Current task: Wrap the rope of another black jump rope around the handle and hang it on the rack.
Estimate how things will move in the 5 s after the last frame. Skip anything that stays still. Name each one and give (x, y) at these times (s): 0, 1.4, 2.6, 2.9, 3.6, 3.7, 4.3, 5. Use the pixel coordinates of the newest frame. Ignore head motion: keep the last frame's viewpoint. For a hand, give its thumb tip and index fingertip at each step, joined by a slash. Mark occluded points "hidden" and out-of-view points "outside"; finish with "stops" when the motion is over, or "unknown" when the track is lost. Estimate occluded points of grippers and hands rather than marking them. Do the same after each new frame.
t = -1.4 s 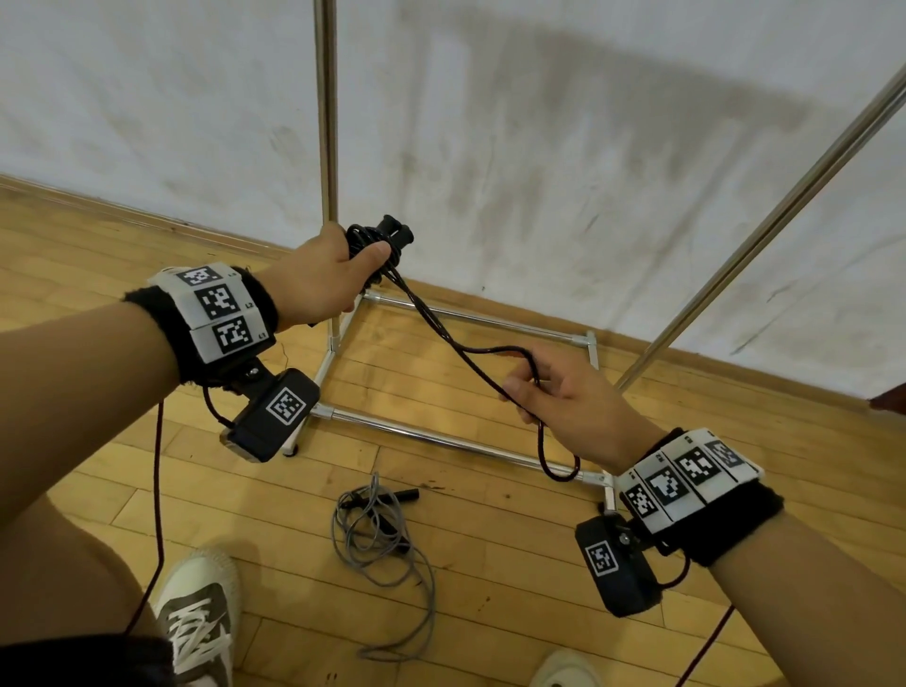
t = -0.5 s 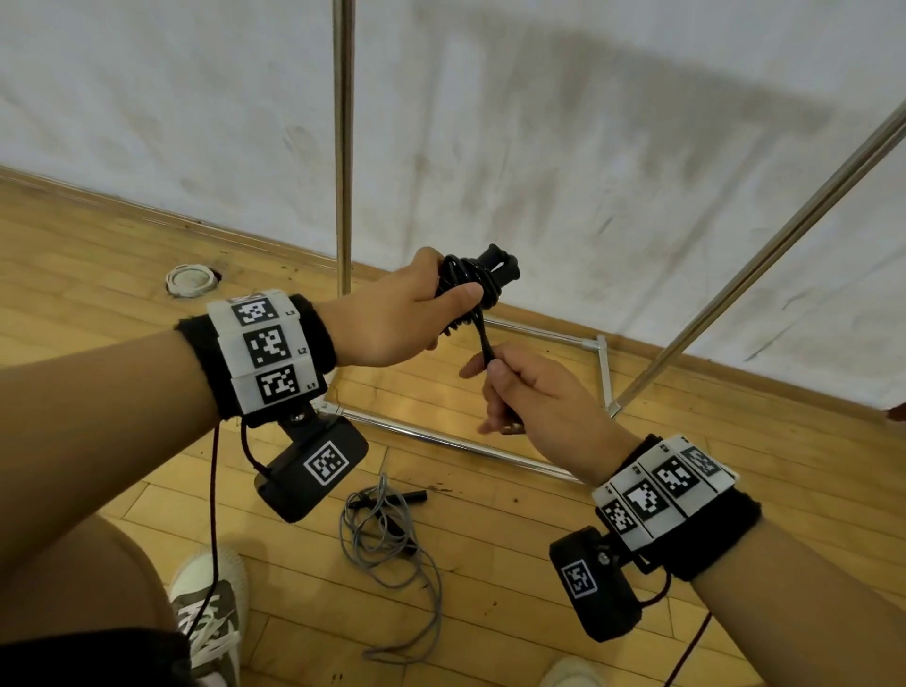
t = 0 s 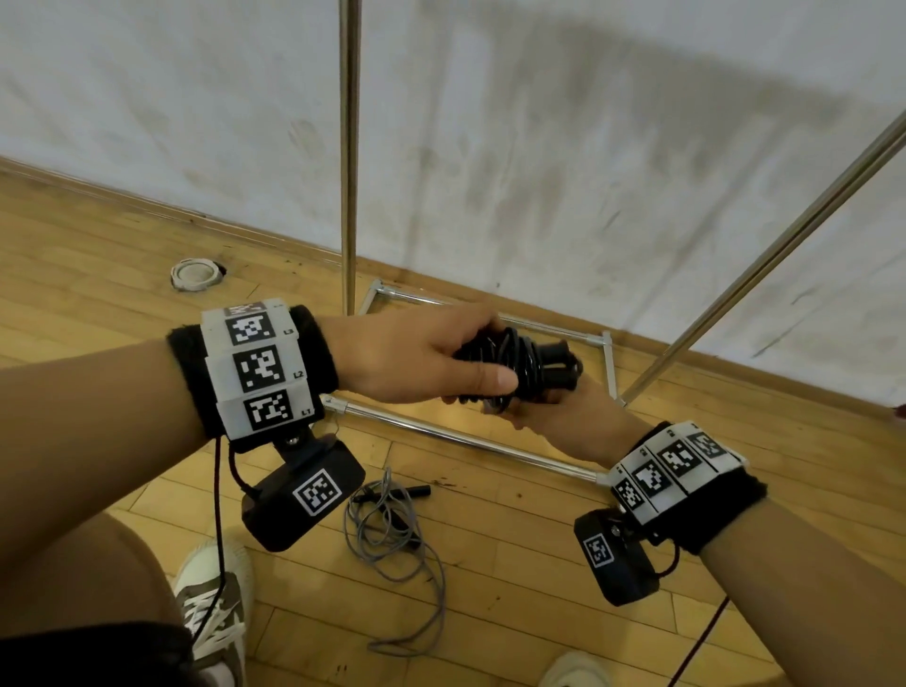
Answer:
black jump rope with black cord: (512, 363) (479, 345) (482, 348) (490, 346) (473, 377) (470, 385) (476, 356) (474, 349)
left hand: (516, 375)/(510, 356) (493, 366)/(477, 358) (509, 318)/(510, 361) (494, 309)/(499, 320) (508, 333)/(508, 346) (516, 346)/(509, 355) (525, 376)/(516, 347) (520, 369)/(503, 349)
right hand: (484, 403)/(488, 411) (506, 367)/(511, 366) (486, 372)/(500, 317) (477, 364)/(499, 330) (505, 405)/(507, 365) (511, 414)/(528, 378) (537, 341)/(533, 332) (513, 344)/(529, 342)

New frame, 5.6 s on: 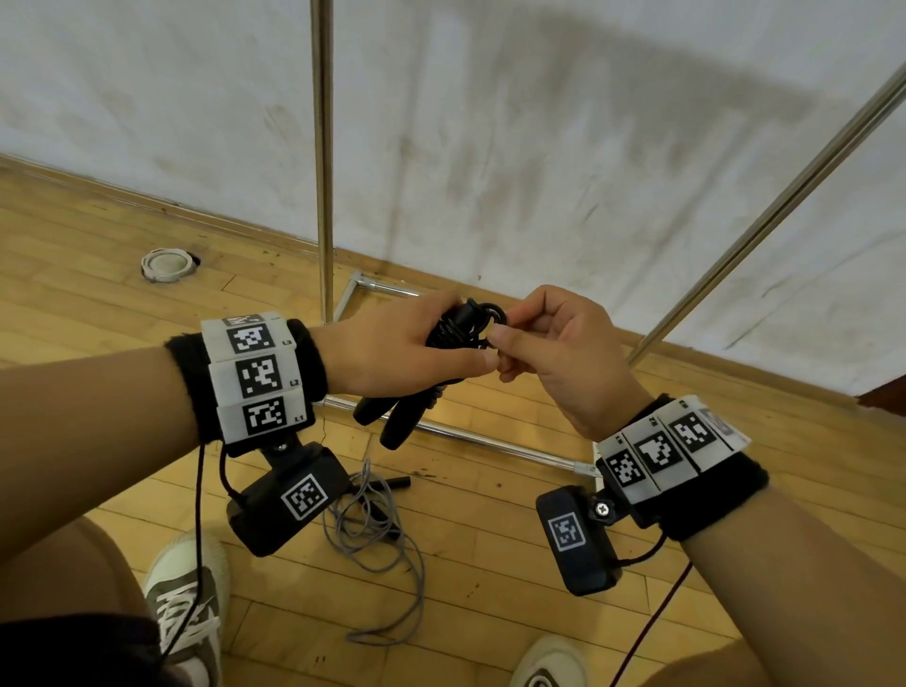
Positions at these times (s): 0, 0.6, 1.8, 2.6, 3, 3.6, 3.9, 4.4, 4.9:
black jump rope with black cord: (446, 340) (429, 364) (437, 363) (419, 362) (431, 348) (425, 335) (451, 324) (602, 231) outside
left hand: (499, 354)/(482, 332) (486, 343)/(489, 335) (493, 300)/(482, 332) (473, 308)/(473, 325) (473, 295)/(478, 304) (473, 281)/(474, 291) (473, 289)/(492, 281) (664, 112)/(664, 118) outside
right hand: (488, 333)/(506, 326) (495, 340)/(475, 302) (510, 287)/(515, 314) (507, 283)/(504, 297) (542, 255)/(538, 267) (557, 236)/(551, 242) (559, 229)/(551, 233) (746, 72)/(743, 85) outside

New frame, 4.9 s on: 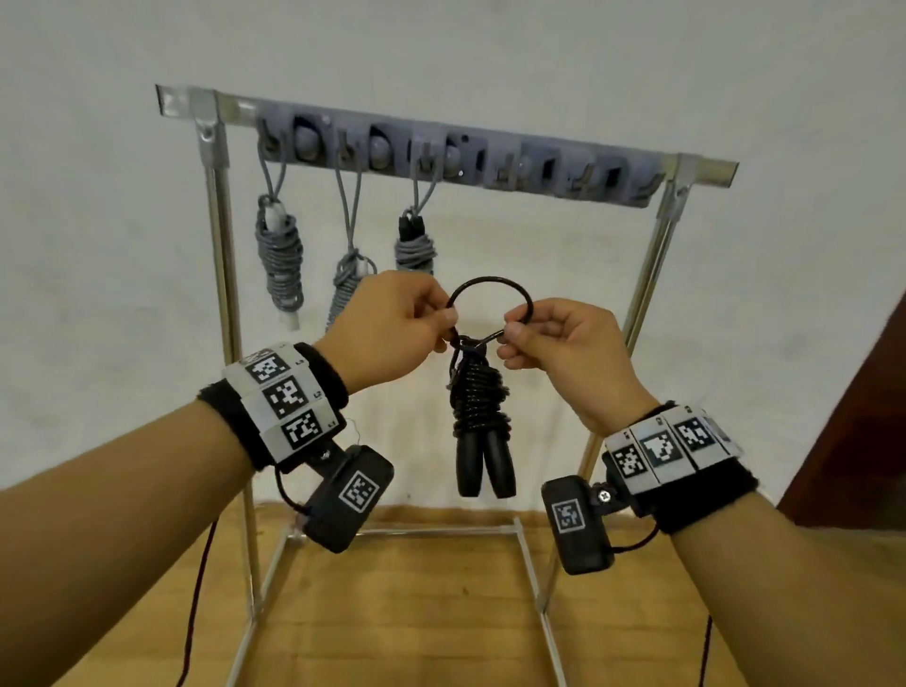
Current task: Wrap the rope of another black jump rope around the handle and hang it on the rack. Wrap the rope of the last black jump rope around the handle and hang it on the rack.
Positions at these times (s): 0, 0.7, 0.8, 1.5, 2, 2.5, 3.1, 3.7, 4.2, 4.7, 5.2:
black jump rope with black cord: (478, 402) (497, 293) (487, 287) (466, 339) stops
black-handled jump rope with gray cord: outside outside outside outside outside outside outside outside outside (358, 646) (360, 630)
left hand: (453, 309)/(450, 322) (484, 193)/(481, 231) (487, 202)/(483, 224) (378, 660)/(371, 666) outside outside outside (365, 657)/(359, 680) (342, 601)/(354, 623) (357, 630)/(348, 646) (344, 610)/(341, 642)
right hand: (510, 329)/(507, 321) (527, 202)/(508, 214) (516, 212)/(503, 210) (407, 654)/(410, 646) outside outside outside/(396, 683) (465, 558)/(468, 550) (444, 567)/(451, 568) (421, 572)/(439, 591) (472, 563)/(504, 589)

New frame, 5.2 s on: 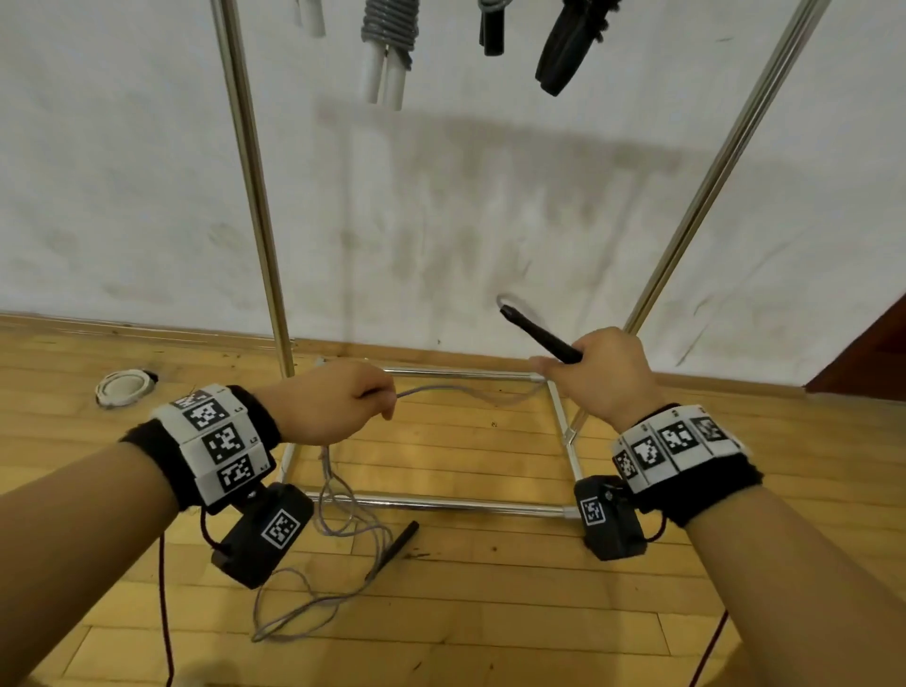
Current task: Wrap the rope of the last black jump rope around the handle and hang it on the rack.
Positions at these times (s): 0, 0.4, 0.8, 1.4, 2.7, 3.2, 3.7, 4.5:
black-handled jump rope with gray cord: (418, 391) (452, 372) (436, 391) (437, 408) (422, 412) (436, 377) (425, 412) (447, 380)
left hand: (393, 386)/(390, 416) (446, 375)/(444, 403) (414, 398)/(406, 427) (427, 400)/(420, 421) (433, 383)/(423, 407) (365, 399)/(365, 424) (420, 401)/(400, 421) (376, 402)/(373, 417)
right hand: (531, 357)/(567, 383) (458, 374)/(456, 376) (493, 340)/(493, 354) (464, 376)/(457, 369) (440, 384)/(451, 399) (532, 333)/(541, 352) (434, 393)/(430, 395) (521, 355)/(512, 355)

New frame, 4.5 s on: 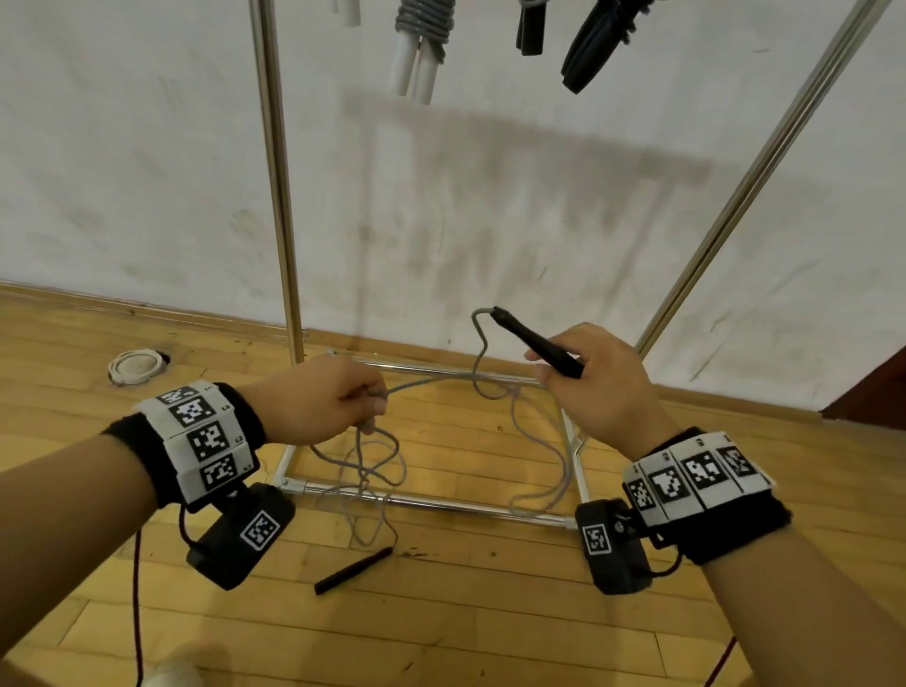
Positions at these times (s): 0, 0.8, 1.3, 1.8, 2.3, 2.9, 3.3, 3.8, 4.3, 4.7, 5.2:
black-handled jump rope with gray cord: (460, 380) (469, 364) (456, 383) (488, 337) (447, 360) (466, 326) (438, 369) (453, 353) (435, 390) (441, 362) (425, 396)
left hand: (385, 398)/(382, 413) (400, 406)/(394, 432) (444, 377)/(443, 395) (401, 380)/(400, 401) (432, 344)/(435, 365) (369, 366)/(368, 393) (434, 363)/(424, 383) (370, 409)/(352, 437) (435, 379)/(426, 398) (375, 387)/(364, 402) (407, 386)/(411, 399)
right hand: (536, 360)/(527, 360) (552, 308)/(543, 320) (480, 377)/(471, 377) (566, 293)/(560, 307) (461, 361)/(460, 364) (555, 302)/(550, 315) (447, 371)/(441, 364) (534, 305)/(531, 321) (449, 383)/(441, 378) (516, 330)/(520, 348) (476, 366)/(469, 359)

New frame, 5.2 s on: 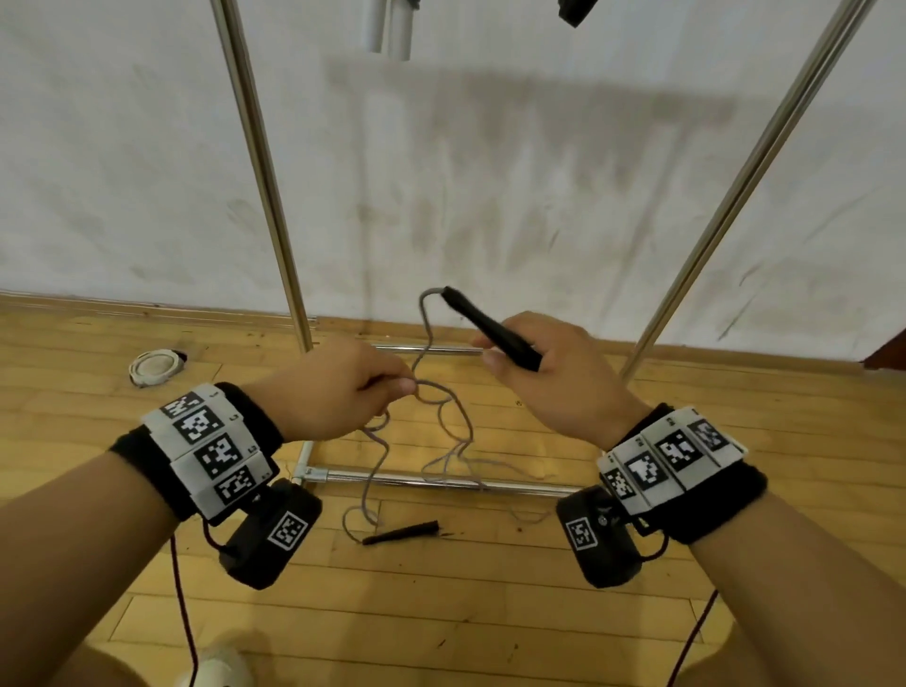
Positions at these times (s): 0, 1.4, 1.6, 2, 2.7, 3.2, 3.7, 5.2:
black-handled jump rope with gray cord: (432, 385) (398, 427) (412, 400) (449, 332) (402, 413) (443, 413) (418, 410) (389, 393)
left hand: (412, 376)/(418, 389) (416, 360)/(402, 381) (401, 370)/(382, 381) (346, 389)/(352, 398) (396, 343)/(380, 367) (366, 391)/(352, 428) (392, 389)/(378, 419) (379, 359)/(375, 347)
right hand: (484, 351)/(476, 342) (421, 376)/(423, 378) (444, 339)/(463, 356) (529, 269)/(534, 292) (429, 338)/(436, 353) (485, 307)/(478, 293) (439, 335)/(452, 351) (438, 350)/(429, 355)

